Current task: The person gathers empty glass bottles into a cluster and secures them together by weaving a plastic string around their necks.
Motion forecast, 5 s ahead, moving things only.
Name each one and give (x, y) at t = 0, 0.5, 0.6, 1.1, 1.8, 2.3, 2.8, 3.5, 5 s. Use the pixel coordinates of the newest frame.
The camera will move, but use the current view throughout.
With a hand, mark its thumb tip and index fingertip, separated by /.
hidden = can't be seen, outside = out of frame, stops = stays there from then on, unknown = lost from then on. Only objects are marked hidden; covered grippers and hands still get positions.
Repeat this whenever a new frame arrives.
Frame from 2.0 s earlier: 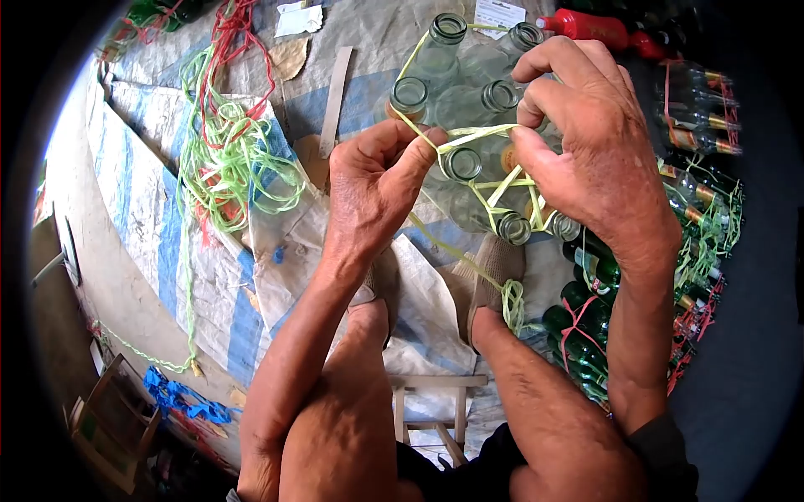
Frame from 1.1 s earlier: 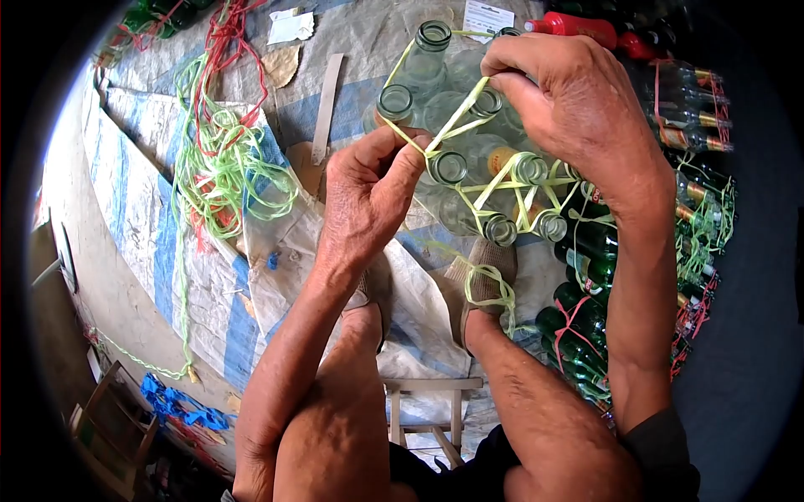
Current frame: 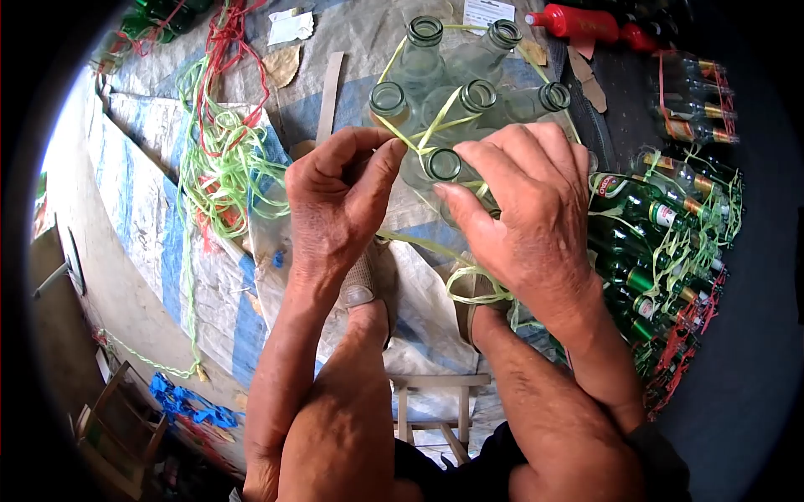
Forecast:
cluster of clear glass bottles: (475, 125) (475, 123) (476, 122) (476, 121) (473, 122) (473, 123) (480, 134) (486, 134) (494, 138)
yellow-green plastic string: (418, 147) (419, 149) (419, 149) (422, 143) (417, 142) (416, 144) (412, 145) (411, 146) (451, 212)
left hand: (397, 147)/(391, 144) (385, 150)/(380, 144) (387, 150)/(381, 145) (378, 129)/(376, 119) (403, 78)/(396, 76) (382, 81)/(372, 77) (374, 80)/(379, 87) (369, 77)/(377, 89) (433, 223)/(436, 212)
right hand: (450, 197)/(468, 162) (456, 192)/(463, 156) (457, 191)/(459, 148) (459, 193)/(458, 145) (462, 185)/(460, 155) (457, 198)/(465, 156) (501, 261)/(540, 236) (514, 223)/(544, 196) (595, 182)/(602, 172)

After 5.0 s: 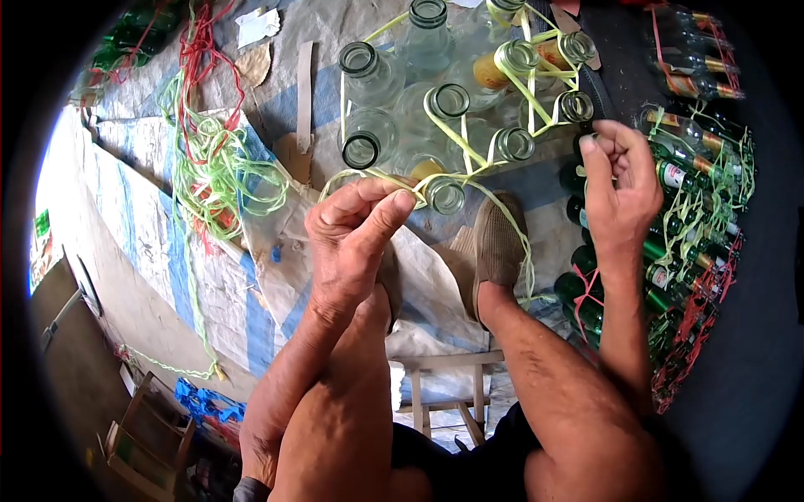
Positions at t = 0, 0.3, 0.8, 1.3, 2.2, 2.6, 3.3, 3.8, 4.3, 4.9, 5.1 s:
yellow-green plastic string: (425, 188) (422, 188) (415, 186) (396, 166) (399, 168) (398, 165) (401, 158) (399, 158) (400, 156) (397, 161) (396, 165)
left hand: (406, 202)/(409, 190) (408, 198)/(409, 186) (402, 190)/(406, 180) (387, 163)/(392, 162) (392, 149)/(392, 172) (394, 155)/(399, 159) (392, 158)/(398, 157) (391, 159)/(400, 154) (391, 165)/(399, 151) (378, 165)/(380, 163) (358, 164)/(358, 159)
right hand: (588, 140)/(594, 128) (552, 167)/(547, 148) (462, 157)/(420, 147) (417, 143)/(391, 141) (425, 137)/(418, 131) (456, 130)/(459, 119) (477, 94)/(475, 84) (477, 82)/(469, 74) (449, 54)/(468, 43) (461, 59)/(451, 47) (471, 72)/(452, 52)

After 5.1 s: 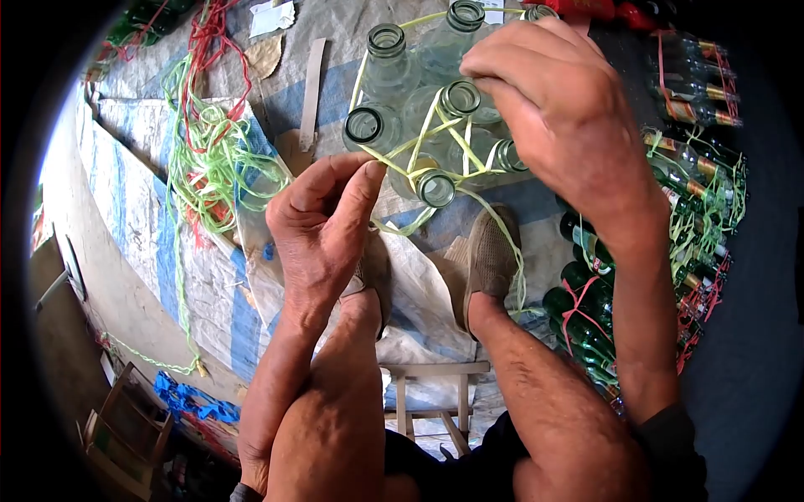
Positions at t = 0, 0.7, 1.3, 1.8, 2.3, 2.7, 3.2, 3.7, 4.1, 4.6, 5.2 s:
cluster of clear glass bottles: (457, 98) (472, 99) (471, 101) (470, 101) (475, 98) (485, 96) (477, 102) (475, 101) (486, 107) (482, 95) (491, 89)
yellow-green plastic string: (410, 171) (411, 171) (422, 169) (412, 168) (409, 158) (407, 158) (401, 165) (407, 169) (416, 199) (480, 210) (508, 202)
left hand: (372, 166)/(371, 161) (354, 167)/(352, 155) (353, 171)/(345, 170) (372, 90)/(370, 82) (344, 99)/(350, 91) (339, 112)/(346, 114) (336, 110)/(347, 113) (338, 115)/(350, 118) (396, 199)/(398, 195) (462, 223)/(461, 223) (500, 203)/(498, 202)
right hand: (494, 87)/(481, 65) (503, 178)/(499, 150) (502, 176)/(500, 154) (503, 178)/(498, 159) (507, 179)/(501, 155) (522, 178)/(523, 145) (550, 171)/(586, 144) (551, 150)/(571, 130) (585, 105)/(589, 76) (577, 40)/(576, 25) (595, 58)/(596, 36)

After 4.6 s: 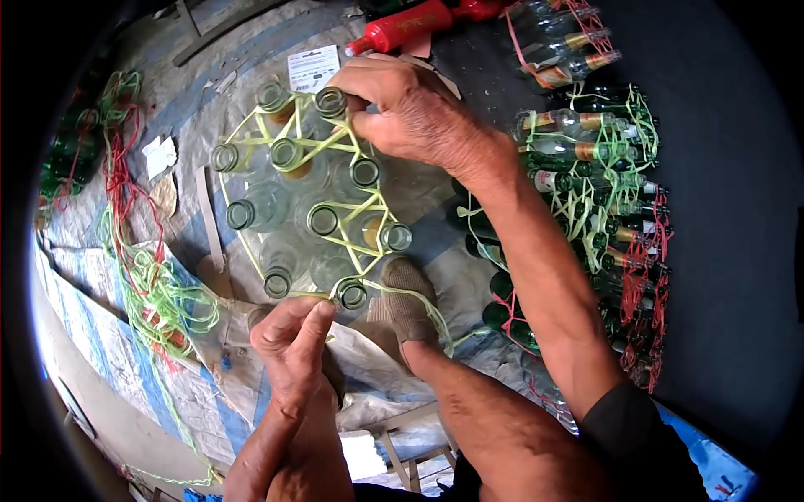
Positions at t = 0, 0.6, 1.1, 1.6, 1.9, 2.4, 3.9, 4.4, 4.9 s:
cluster of clear glass bottles: (308, 191) (322, 174) stops
yellow-green plastic string: (337, 291) (354, 276) (353, 271) (332, 271) (323, 272) (319, 269) (335, 261) (335, 257) (329, 263)
left hand: (325, 308)/(326, 307) (346, 281)/(348, 279) (344, 280)/(345, 279) (331, 270)/(332, 274) (320, 268)/(327, 275) (317, 262)/(327, 278) (333, 270)/(345, 277) stops
right hand: (354, 100)/(343, 89) (379, 105)/(373, 83) (365, 241)/(330, 242) (374, 251)/(330, 260) (372, 248)/(323, 265) (344, 250)/(321, 259) (352, 197)/(345, 182) (339, 172)/(330, 165) (302, 179)/(300, 170)

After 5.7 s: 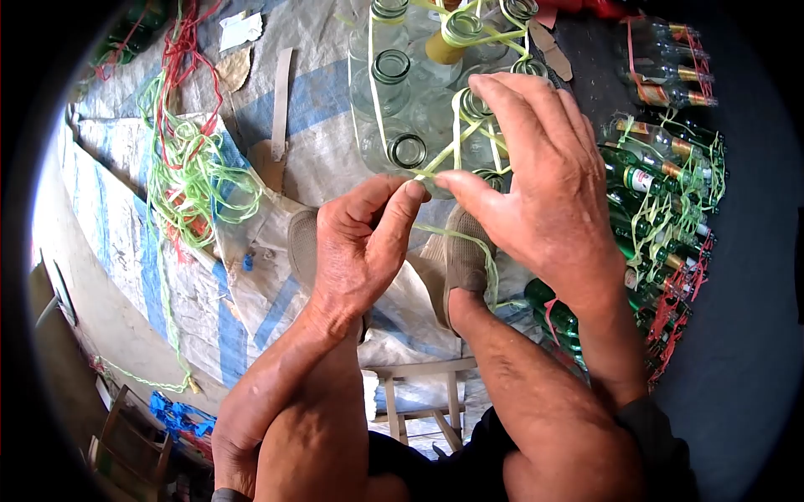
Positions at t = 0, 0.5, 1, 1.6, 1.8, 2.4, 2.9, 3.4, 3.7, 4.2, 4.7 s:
cluster of clear glass bottles: (445, 85) (444, 81) (446, 78) (446, 77) (448, 80) (453, 88) (462, 83) (455, 75) (453, 72) (443, 63) (443, 63)
yellow-green plastic string: (430, 171) (416, 174) (425, 171) (434, 160) (433, 158) (421, 160) (433, 164) (462, 167) (467, 165) (463, 161) (460, 154)
left hand: (418, 187)/(423, 197) (401, 197)/(401, 202) (406, 209)/(399, 205) (401, 119)/(393, 117) (386, 125)/(381, 119) (377, 130)/(380, 126) (386, 140)/(389, 137) (453, 174)/(452, 162) (458, 172)/(458, 158) (457, 168)/(457, 156) (445, 158)/(443, 159)
right hand: (464, 180)/(475, 85) (454, 175)/(476, 84) (454, 177)/(478, 88) (461, 179)/(481, 92) (457, 178)/(480, 91) (465, 217)/(491, 164) (468, 194)/(491, 158) (542, 154)/(542, 118) (542, 143)/(541, 102) (575, 148)/(551, 110) (516, 142)/(480, 130)

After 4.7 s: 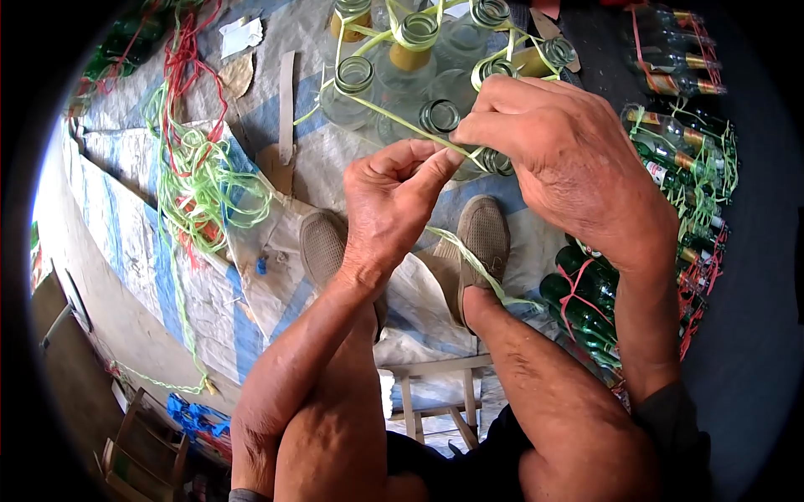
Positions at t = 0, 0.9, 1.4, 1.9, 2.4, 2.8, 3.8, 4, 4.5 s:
yellow-green plastic string: (467, 153) (450, 145) (459, 144) (473, 144) (486, 120) (491, 115) (471, 126) (458, 132) (455, 132)
left hand: (453, 157)/(451, 157) (449, 138)/(443, 157) (456, 141)/(451, 160) (459, 139)/(454, 163) (469, 133)/(463, 156) (475, 132)/(474, 147) (457, 132)/(457, 145) (443, 140)/(444, 148) (430, 150)/(433, 148)
right hand: (524, 139)/(486, 127) (513, 144)/(471, 134) (511, 143)/(487, 128) (525, 118)/(530, 103) (557, 81)/(571, 74) (554, 48)/(560, 43) (512, 33)/(516, 23) (501, 40)/(511, 31) (513, 43)/(519, 40)

